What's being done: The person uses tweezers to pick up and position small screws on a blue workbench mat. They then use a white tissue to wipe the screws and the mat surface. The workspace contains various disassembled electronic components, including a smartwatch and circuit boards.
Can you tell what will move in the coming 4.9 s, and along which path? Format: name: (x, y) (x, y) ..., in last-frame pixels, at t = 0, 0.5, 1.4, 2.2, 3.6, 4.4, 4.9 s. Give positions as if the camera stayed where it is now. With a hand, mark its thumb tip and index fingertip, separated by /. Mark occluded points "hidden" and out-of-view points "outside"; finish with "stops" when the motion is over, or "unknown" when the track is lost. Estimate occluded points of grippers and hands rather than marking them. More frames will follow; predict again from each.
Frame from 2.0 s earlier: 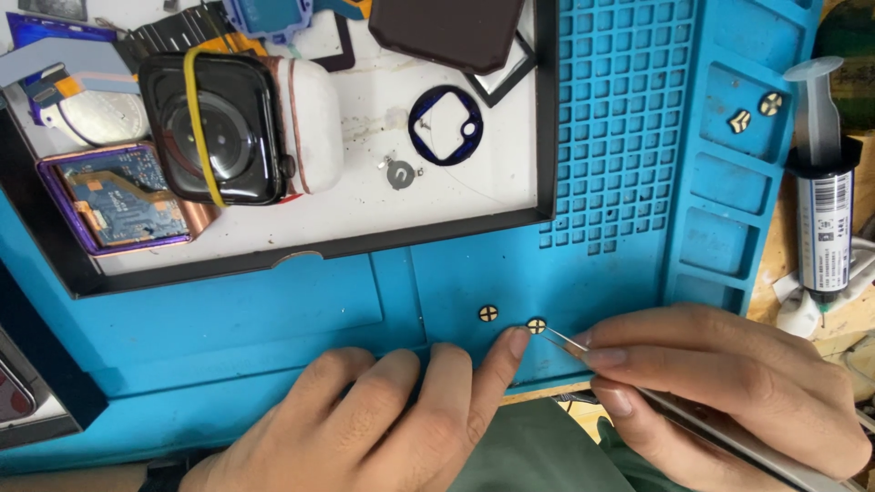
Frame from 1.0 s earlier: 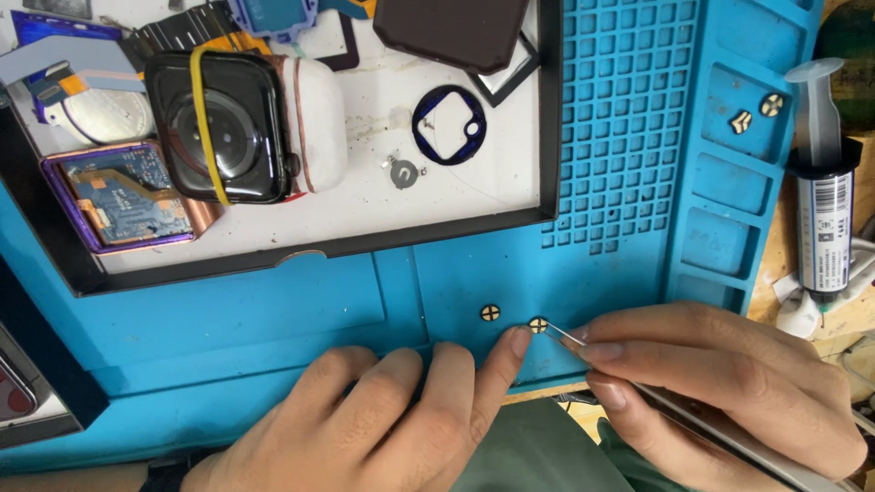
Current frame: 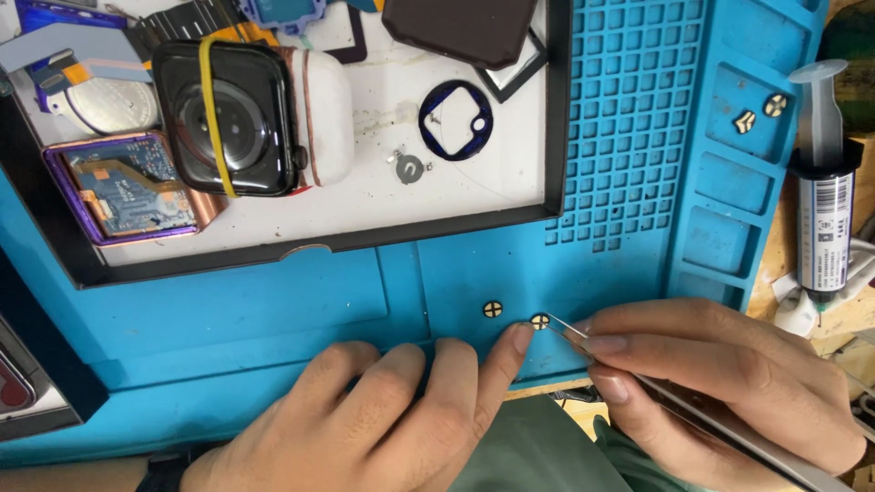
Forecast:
metal tweezers: (701, 417) (702, 419) (801, 407) (753, 398) (758, 401) stops
left hand: (505, 356)/(536, 325) (512, 354)/(534, 322) (491, 392)/(541, 343) (519, 365)/(543, 325) (521, 364)/(549, 326) (507, 371)/(547, 330) (531, 362)/(539, 327)
right hand: (590, 371)/(589, 334) (595, 374)/(592, 335) (658, 376)/(652, 339) (624, 364)/(624, 328) (618, 359)/(609, 332) (617, 364)/(620, 334) (620, 369)/(621, 336)

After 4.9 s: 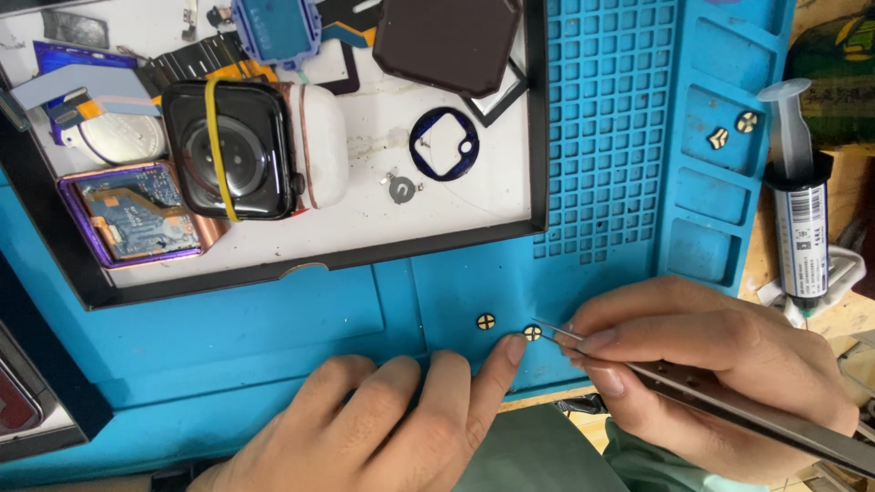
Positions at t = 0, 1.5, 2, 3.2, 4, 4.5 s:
metal tweezers: (714, 400) (703, 395) (703, 394) (677, 420) (690, 444) (676, 432)
left hand: (513, 370)/(517, 337) (513, 369)/(512, 342) (514, 368)/(511, 340) (515, 366)/(498, 342) (487, 382)/(517, 344) (493, 364)/(515, 333)
right hand: (590, 374)/(591, 343) (586, 370)/(585, 345) (587, 367)/(583, 344) (598, 407)/(592, 365) (588, 388)/(591, 374) (586, 389)/(591, 367)

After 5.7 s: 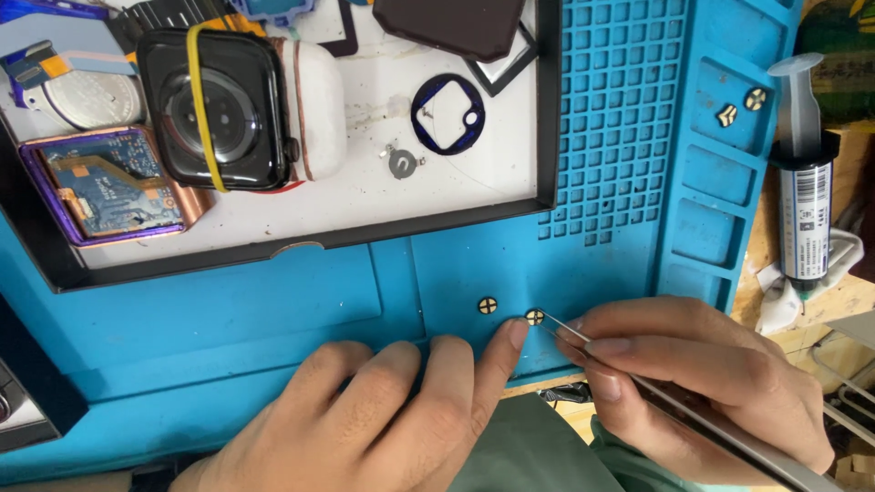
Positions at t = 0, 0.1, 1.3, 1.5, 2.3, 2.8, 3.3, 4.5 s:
left hand: (510, 351)/(523, 320) (510, 351)/(522, 321) (516, 355)/(517, 322) (508, 358)/(529, 321) (527, 354)/(498, 328) (519, 352)/(507, 323) (530, 348)/(492, 331) (514, 352)/(517, 323)

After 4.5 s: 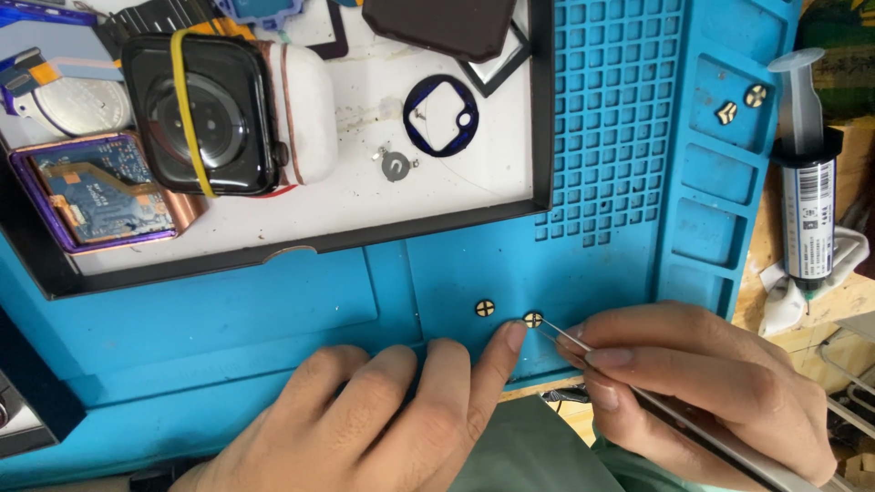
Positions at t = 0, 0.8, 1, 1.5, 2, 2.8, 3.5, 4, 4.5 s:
metal tweezers: (688, 425) (685, 424) (686, 421) (685, 422) (682, 425) (681, 425) (803, 470) outside outside
left hand: (511, 353)/(513, 324) (512, 354)/(507, 329) (510, 355)/(509, 328) (515, 354)/(496, 330) (512, 358)/(499, 332) (529, 355)/(465, 347) (472, 399)/(526, 343) outside outside
right hand: (588, 383)/(601, 353) (590, 384)/(594, 350) (591, 384)/(599, 352) (591, 384)/(599, 349) (584, 381)/(593, 350) (585, 378)/(590, 351) (757, 433)/(706, 374) outside outside

